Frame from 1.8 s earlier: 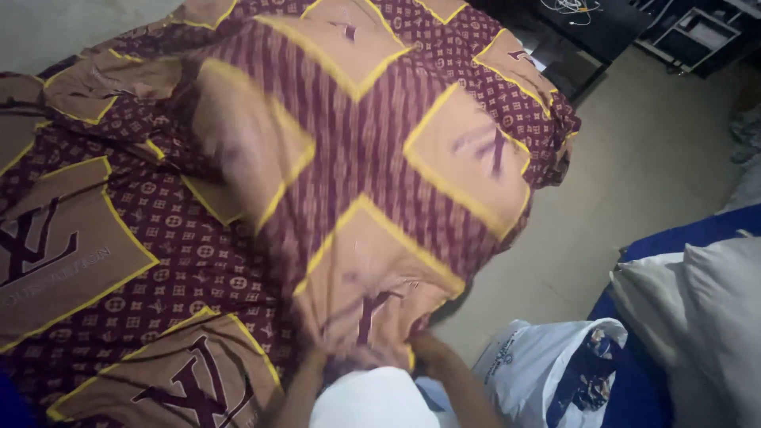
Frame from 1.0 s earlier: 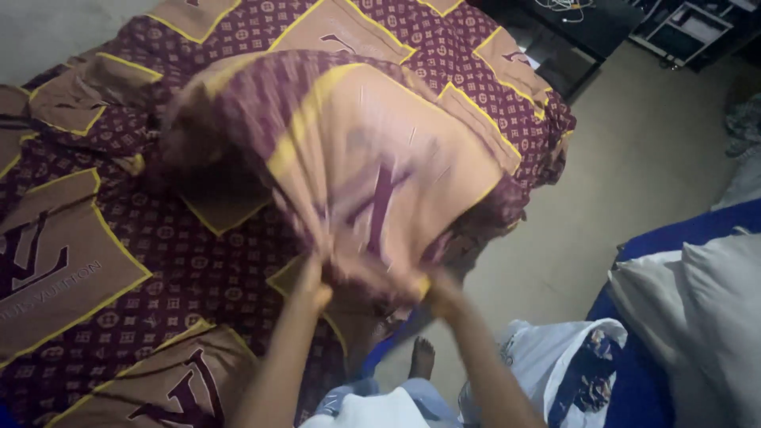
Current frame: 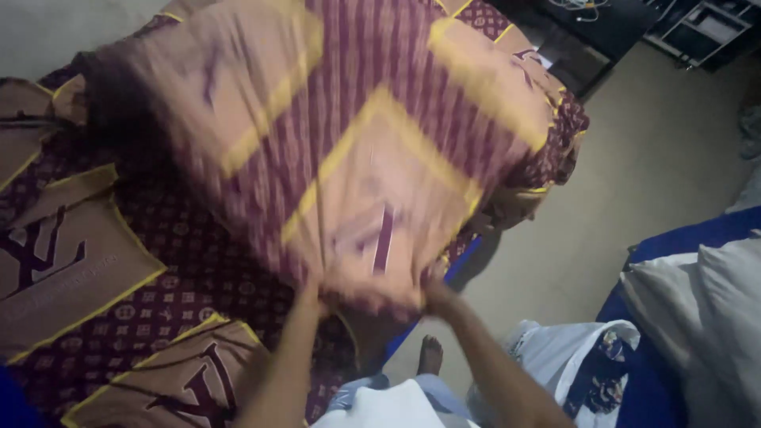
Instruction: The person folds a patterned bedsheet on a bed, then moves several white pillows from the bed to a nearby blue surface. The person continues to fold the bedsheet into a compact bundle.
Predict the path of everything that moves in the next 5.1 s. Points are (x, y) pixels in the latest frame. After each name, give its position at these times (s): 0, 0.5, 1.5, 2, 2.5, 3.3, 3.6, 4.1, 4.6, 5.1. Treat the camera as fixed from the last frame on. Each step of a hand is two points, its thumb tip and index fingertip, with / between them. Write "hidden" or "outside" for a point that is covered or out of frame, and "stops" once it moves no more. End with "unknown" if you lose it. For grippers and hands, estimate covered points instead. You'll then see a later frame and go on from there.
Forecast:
maroon and tan patterned bedsheet: (303, 166) (300, 170) (279, 188) (268, 187) (284, 183) (273, 178) (288, 168) (278, 179) (274, 186) (280, 186)
left hand: (330, 260)/(330, 253) (282, 255)/(281, 247) (327, 310)/(337, 279) (316, 248)/(330, 246) (258, 221)/(254, 197) (293, 173)/(319, 183) (234, 181)/(235, 173) (289, 258)/(289, 246) (379, 268)/(386, 255) (395, 310)/(408, 295)
right hand: (415, 298)/(415, 288) (452, 240)/(424, 242) (435, 248)/(430, 225) (360, 272)/(352, 261) (405, 268)/(399, 256) (377, 304)/(376, 286) (419, 303)/(413, 278) (420, 262)/(428, 237) (424, 278)/(403, 266) (397, 275)/(386, 277)

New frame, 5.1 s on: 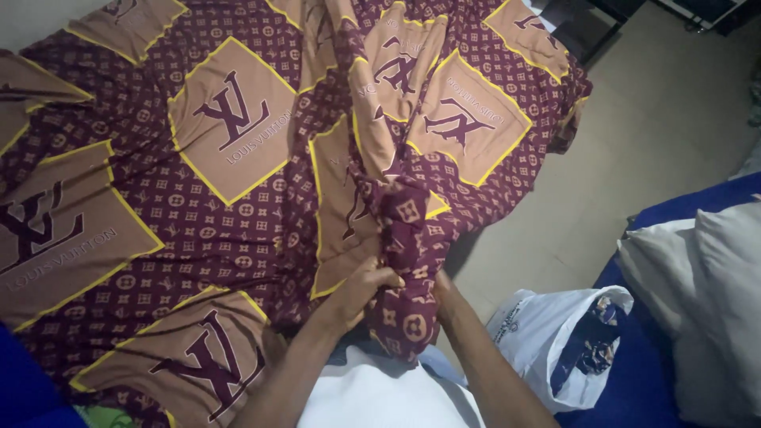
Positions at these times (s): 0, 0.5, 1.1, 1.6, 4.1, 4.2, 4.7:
left hand: (400, 281)/(412, 267) (418, 267)/(419, 265) (200, 204)/(204, 192) (262, 157)/(268, 136) (280, 200)/(288, 204) (261, 190)/(272, 195) (381, 249)/(385, 216)
right hand: (402, 256)/(391, 259) (401, 255)/(394, 258) (552, 258)/(535, 251) (295, 168)/(299, 146) (529, 204)/(521, 208) (562, 183)/(558, 187) (403, 236)/(398, 224)

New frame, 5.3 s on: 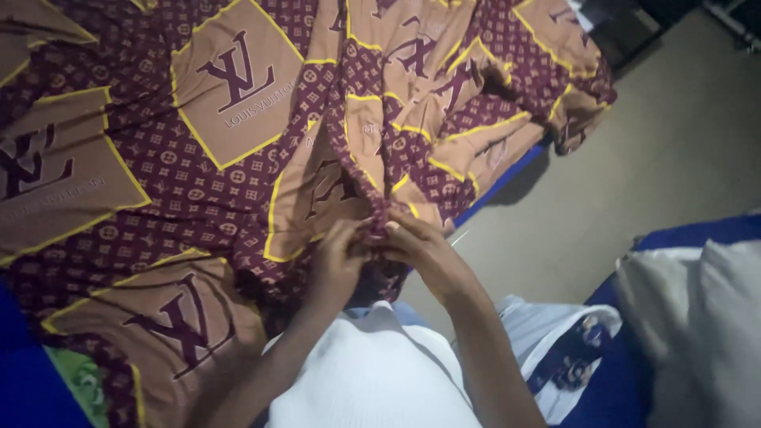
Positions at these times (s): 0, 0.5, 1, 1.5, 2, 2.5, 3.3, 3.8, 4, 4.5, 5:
maroon and tan patterned bedsheet: (285, 149) (306, 141) (305, 146) (306, 145) (286, 151) (276, 160) (291, 166) (288, 167) (285, 167) (288, 167) (275, 178)
left hand: (360, 248)/(366, 222) (418, 264)/(424, 251) (356, 237)/(364, 220) (288, 281)/(295, 268) (396, 295)/(392, 272) (320, 280)/(329, 267) (385, 226)/(380, 231) (387, 225)/(381, 219) (402, 237)/(398, 223) (327, 211)/(320, 197) (328, 224)/(332, 217)
right hand: (394, 227)/(377, 217) (376, 187)/(388, 157) (413, 161)/(411, 162) (415, 153)/(422, 143) (342, 172)/(352, 167) (392, 150)/(397, 151) (393, 245)/(386, 251) (399, 245)/(396, 236) (412, 228)/(395, 233) (462, 193)/(461, 168) (420, 202)/(405, 169)

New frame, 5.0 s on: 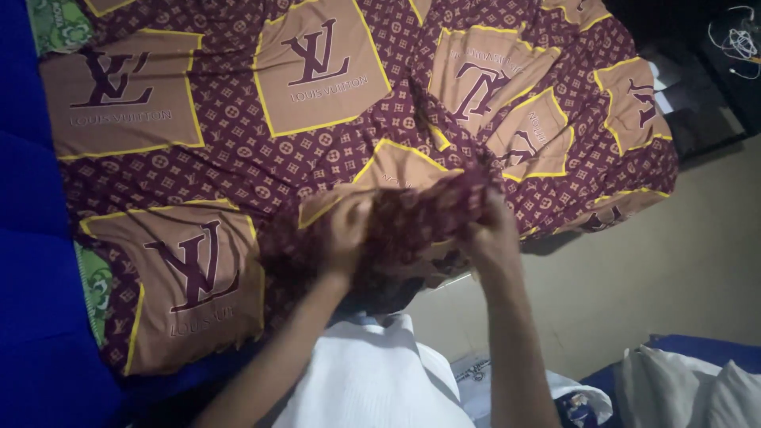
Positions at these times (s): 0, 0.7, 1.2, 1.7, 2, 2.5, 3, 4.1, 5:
maroon and tan patterned bedsheet: (333, 149) (313, 147) (339, 140) (312, 129) (317, 138) (330, 148) (377, 141) (428, 104) (429, 138)
left hand: (364, 208)/(368, 202) (352, 203)/(369, 202) (261, 122)/(268, 118) (235, 206)/(236, 196) (203, 257)/(201, 247) (217, 214)/(196, 205) (374, 134)/(368, 118) (493, 164)/(493, 156) (510, 255)/(527, 237)
right hand: (460, 214)/(456, 179) (559, 211)/(570, 178) (466, 263)/(453, 237) (287, 245)/(285, 224) (261, 265)/(249, 240) (367, 221)/(369, 207) (445, 209)/(452, 204) (530, 237)/(521, 231) (529, 204)/(534, 199)

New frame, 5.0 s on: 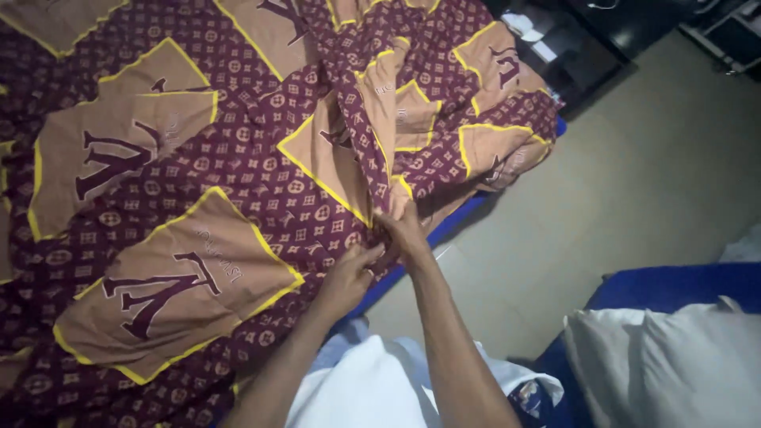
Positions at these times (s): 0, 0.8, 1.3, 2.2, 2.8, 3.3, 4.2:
maroon and tan patterned bedsheet: (238, 178) (300, 134) (309, 126) (303, 125) (270, 122) (286, 106) (297, 159)
left hand: (367, 274)/(380, 249) (418, 167)/(431, 158) (406, 184)/(411, 174) (419, 234)/(424, 222) (394, 203)/(400, 196) (395, 113)/(397, 99) (371, 161)/(382, 169)
right hand: (381, 210)/(391, 201) (418, 173)/(410, 168) (431, 205)/(417, 206) (507, 130)/(505, 118) (407, 176)/(415, 151) (399, 196)/(403, 173) (472, 198)/(469, 195)

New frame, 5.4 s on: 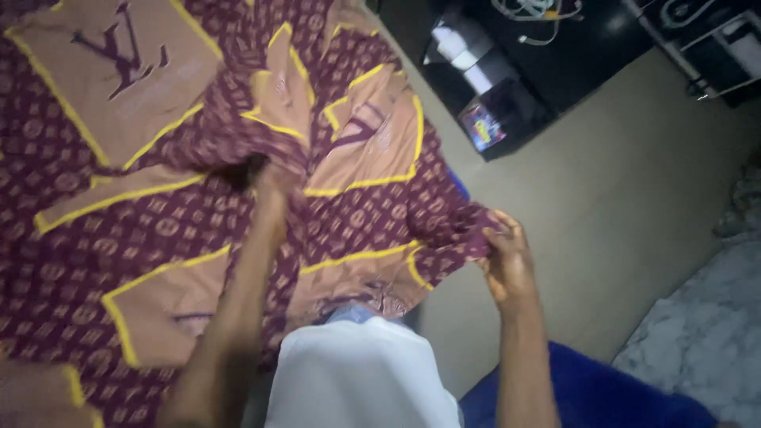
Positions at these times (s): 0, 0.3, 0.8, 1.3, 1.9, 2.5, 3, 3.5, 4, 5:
maroon and tan patterned bedsheet: (214, 190) (256, 182) (323, 175) (388, 155) (371, 146) (356, 123) (376, 103) (381, 96) (369, 97) (390, 108)
left hand: (296, 180)/(295, 177) (469, 259)/(472, 244) (467, 186)/(467, 189) (606, 190)/(592, 179) (581, 150)/(568, 144) (546, 154)/(548, 128) (552, 115)/(553, 88) (505, 153)/(482, 170) (473, 218)/(466, 213) (494, 233)/(481, 218)
right hand: (489, 234)/(495, 215) (480, 215)/(470, 197) (510, 223)/(491, 206) (607, 178)/(596, 153) (589, 156)/(586, 124) (558, 130)/(545, 119) (545, 118)/(518, 98) (527, 136)/(506, 133) (529, 171)/(513, 175) (537, 202)/(523, 211)

